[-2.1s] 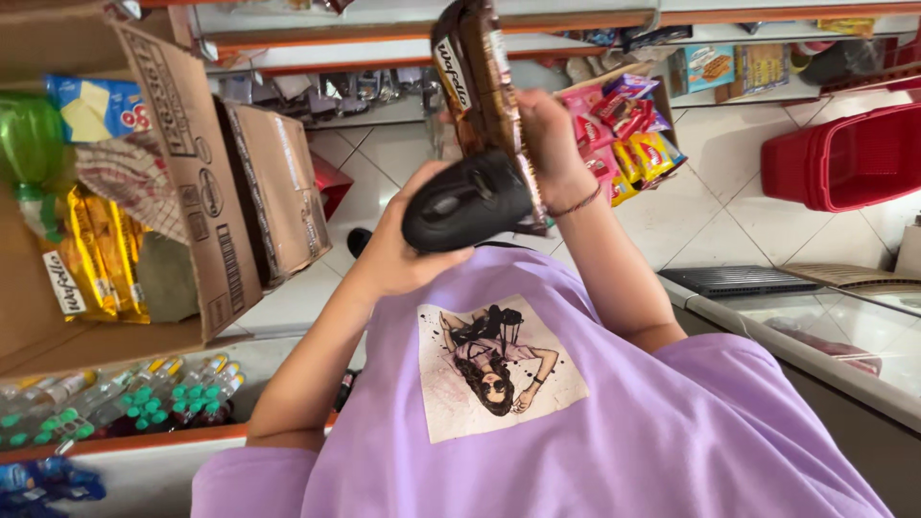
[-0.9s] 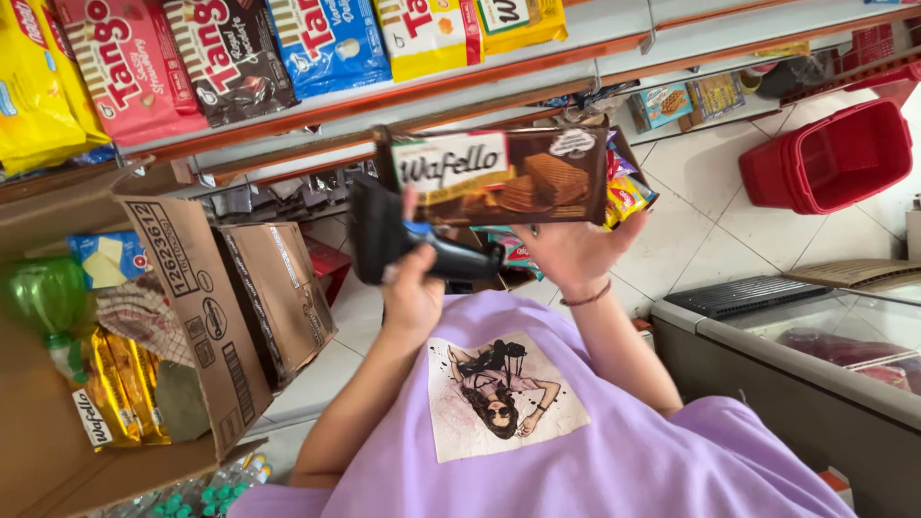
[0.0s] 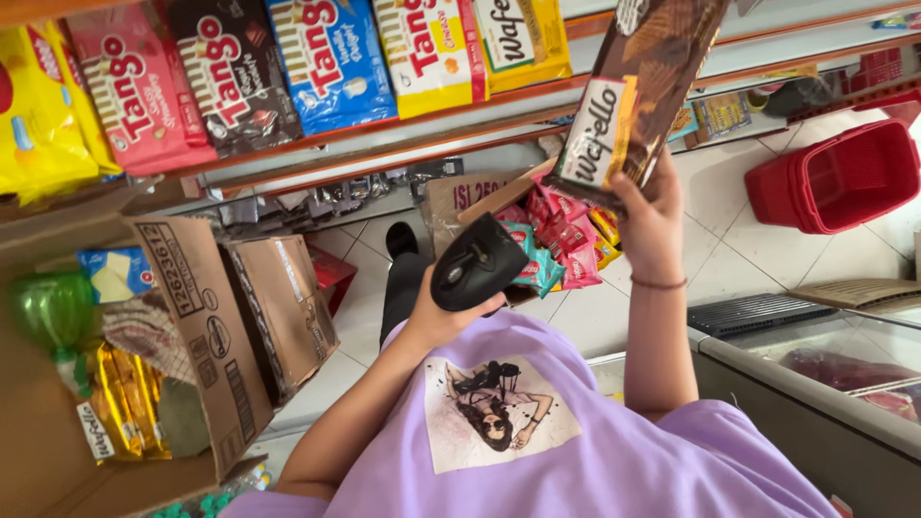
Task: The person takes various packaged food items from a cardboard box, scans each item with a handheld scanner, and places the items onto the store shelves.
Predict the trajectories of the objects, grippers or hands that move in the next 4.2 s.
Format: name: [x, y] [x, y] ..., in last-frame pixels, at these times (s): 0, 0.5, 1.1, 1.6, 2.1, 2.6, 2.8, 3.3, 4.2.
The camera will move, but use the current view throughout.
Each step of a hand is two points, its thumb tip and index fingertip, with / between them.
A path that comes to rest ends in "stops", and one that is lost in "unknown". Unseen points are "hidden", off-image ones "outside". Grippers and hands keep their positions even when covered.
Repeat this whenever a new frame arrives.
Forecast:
black handheld barcode scanner: [476, 265] [491, 233] [505, 221] [491, 219] [405, 238] [151, 378] [56, 474] [57, 490] [41, 487]
brown Wafello wafer pack: [640, 89] [603, 38] [587, 34] [578, 26] [593, 20] [593, 20] hidden hidden hidden
yellow Wafello wafer pack: [114, 407] [114, 407] [114, 407] [114, 407] [114, 407] [114, 407] [114, 407] [134, 377] [157, 342]
left hand: [503, 303]/[494, 266] [507, 267]/[499, 210] [518, 254]/[510, 199] [510, 253]/[509, 225] [438, 259]/[428, 247] [206, 367]/[186, 366] [112, 449]/[88, 456] [88, 469]/[75, 470] [68, 469]/[56, 468]
right hand: [612, 176]/[637, 126] [633, 82]/[642, 69] [618, 66]/[622, 52] [582, 69]/[575, 70] [515, 180]/[501, 173] [341, 253]/[326, 249] [235, 307]/[218, 300] [141, 357]/[109, 339] [154, 308]/[156, 308]

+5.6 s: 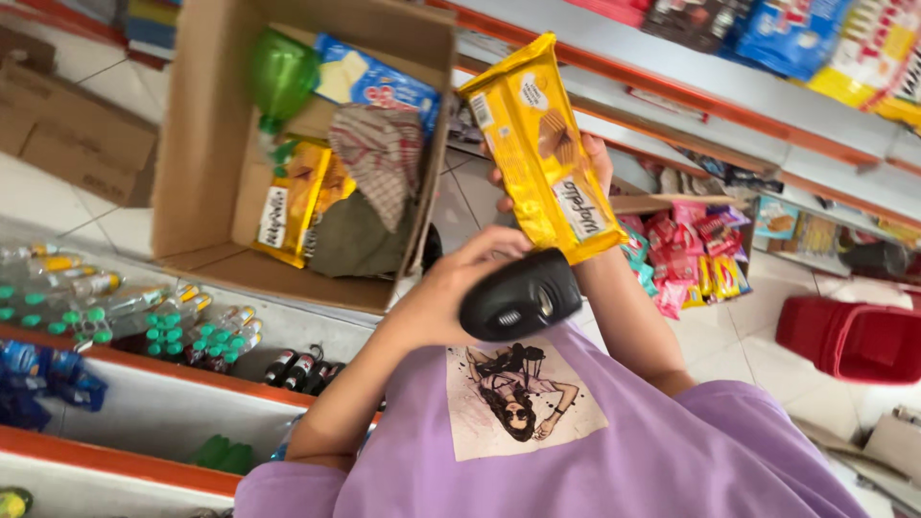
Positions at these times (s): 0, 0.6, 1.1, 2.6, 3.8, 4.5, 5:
black handheld barcode scanner: [520, 295] [650, 256] [731, 290] [787, 175] [755, 180] [394, 98] [232, 136]
yellow Wafello wafer pack: [544, 151] [759, 244] [771, 260] outside outside hidden hidden
red and white checkered cloth: [380, 155] [380, 155] [380, 155] [380, 155] [380, 155] [380, 155] [349, 106]
left hand: [505, 343]/[530, 269] [619, 276]/[639, 241] [717, 335]/[728, 294] [761, 217]/[781, 167] [741, 221]/[741, 206] [428, 151]/[328, 85] [282, 175]/[229, 106]
right hand: [588, 127]/[522, 111] [819, 244]/[724, 203] [790, 266]/[792, 219] outside [833, 179]/[835, 165] [601, 128]/[591, 113] [349, 126]/[323, 70]

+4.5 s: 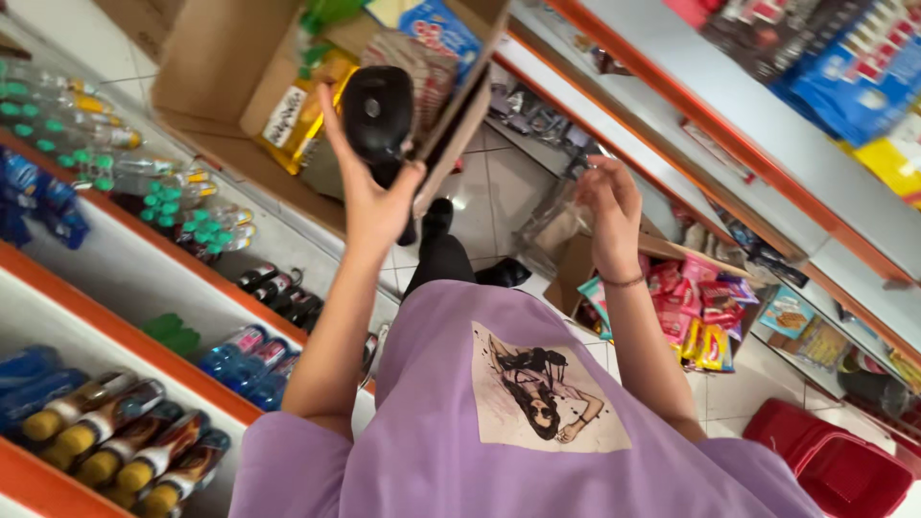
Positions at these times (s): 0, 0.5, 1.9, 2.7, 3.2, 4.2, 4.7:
black handheld barcode scanner: [378, 118] [239, 104] hidden [247, 103] stops
yellow Wafello wafer pack: [302, 115] [302, 115] [319, 105] [346, 72] [376, 62] [477, 27] [447, 73]
olive green cloth: [328, 170] [328, 170] [226, 105] [246, 79] [316, 85] [410, 164] [337, 113]
red and white checkered cloth: [420, 75] [339, 89] [404, 81] [383, 76] stops
left hand: [415, 168]/[318, 92] [287, 150]/[248, 75] [216, 123]/[217, 110] [252, 132]/[232, 101] [361, 170]/[337, 90] [409, 258]/[450, 185] [409, 187]/[394, 149]
right hand: [596, 180]/[591, 162] [359, 119]/[344, 60] [325, 63]/[333, 44] [347, 99]/[364, 81] [360, 136]/[364, 63] [563, 43]/outside [532, 50]/outside

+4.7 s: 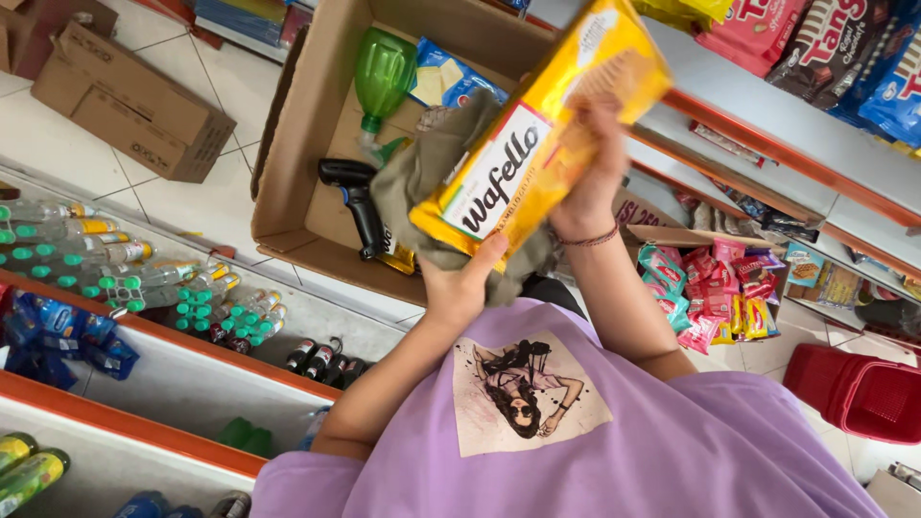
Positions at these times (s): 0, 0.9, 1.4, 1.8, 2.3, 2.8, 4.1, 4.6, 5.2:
yellow Wafello wafer pack: [540, 137] [540, 70] [500, 233] [561, 213] [567, 220] [551, 274] [565, 74] [563, 195] [547, 202]
olive green cloth: [439, 187] [563, 152] [459, 87] [389, 169] [397, 190] stops
red and white checkered cloth: [436, 122] [436, 122] [436, 122] [436, 122] [456, 114] [559, 148] [539, 189] [498, 111] [486, 94]
left hand: [498, 242]/[474, 204] [536, 229]/[573, 164] [451, 117]/[468, 68] [417, 205]/[397, 168] [463, 145]/[440, 102] [563, 207]/[570, 137] [574, 206]/[507, 189] [554, 180]/[547, 125] [531, 160]/[503, 104]
right hand: [633, 114]/[587, 58] [575, 138]/[530, 110] [538, 190]/[496, 185] [606, 190]/[547, 175] [608, 201]/[556, 182] [589, 213]/[547, 194] [599, 88]/[586, 24] [581, 125]/[511, 120] [565, 131]/[529, 142]

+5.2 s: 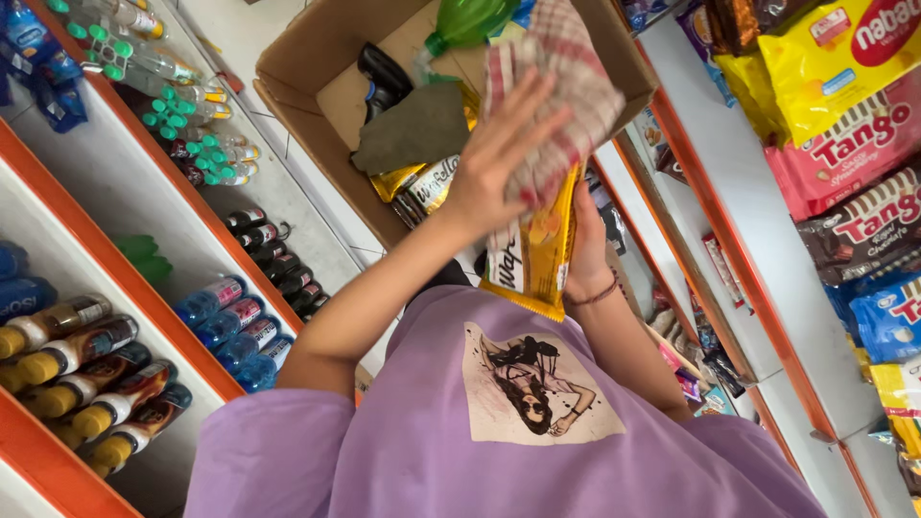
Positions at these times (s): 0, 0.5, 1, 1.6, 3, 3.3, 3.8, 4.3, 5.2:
black handheld barcode scanner: [383, 78] [383, 78] [408, 80] [423, 29] outside outside outside outside outside
yellow Wafello wafer pack: [535, 230] [571, 218] [565, 210] [526, 202] [679, 329] [701, 357] [768, 350] [871, 410] [884, 404]
red and white checkered cloth: [550, 98] [499, 154] [584, 88] stops
left hand: [549, 184]/[557, 117] [507, 139]/[491, 118] [433, 123]/[415, 103] [453, 83]/[437, 59] [682, 433]/[739, 409] [719, 445]/[761, 424] [820, 445]/[862, 427] outside [894, 460]/[918, 444]
right hand: [590, 178]/[553, 167] [590, 187]/[538, 164] [579, 194]/[536, 172] [579, 185]/[514, 151] [724, 425]/[852, 414] [775, 478]/outside [824, 508]/[831, 485] outside outside

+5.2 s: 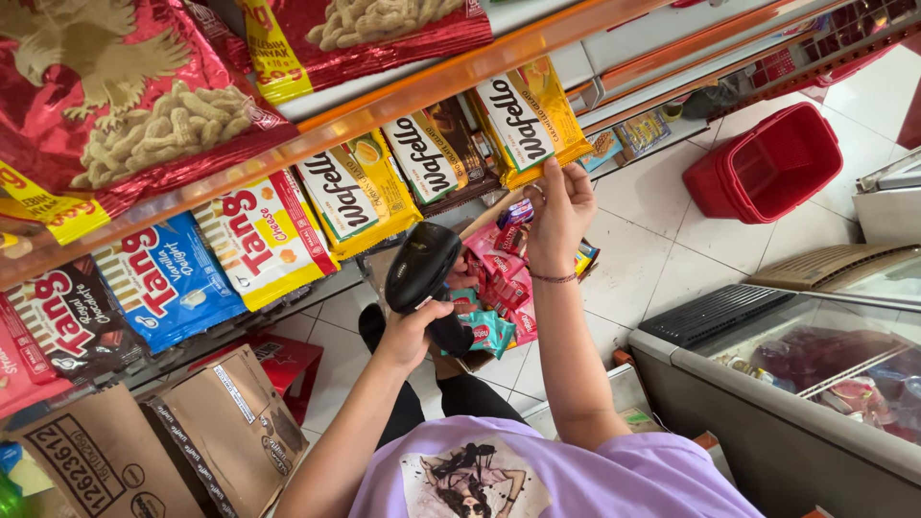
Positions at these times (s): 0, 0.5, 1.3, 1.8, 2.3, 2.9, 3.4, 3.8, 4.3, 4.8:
black handheld barcode scanner: [423, 270] [415, 302] outside outside outside outside outside outside [74, 418] [180, 318]
yellow Wafello wafer pack: [530, 115] [516, 67] stops
blue Tango wafer pack: [74, 468] [74, 468] [74, 468] [85, 414] [82, 418] [106, 418] [63, 493] [120, 443] [136, 356] [225, 230]
left hand: [447, 310]/[452, 256] [445, 336]/[441, 304] outside outside outside outside outside outside/[84, 514] [122, 459]/[100, 405] [215, 359]/[200, 308]
right hand: [556, 163]/[557, 163] [513, 206]/[505, 203] [173, 421]/[164, 421] [117, 433]/[55, 421] [105, 450]/[40, 416] [69, 408]/[97, 420] [33, 476]/[21, 499] [101, 455]/[87, 407] [180, 406]/[165, 356] [255, 281]/[247, 246]

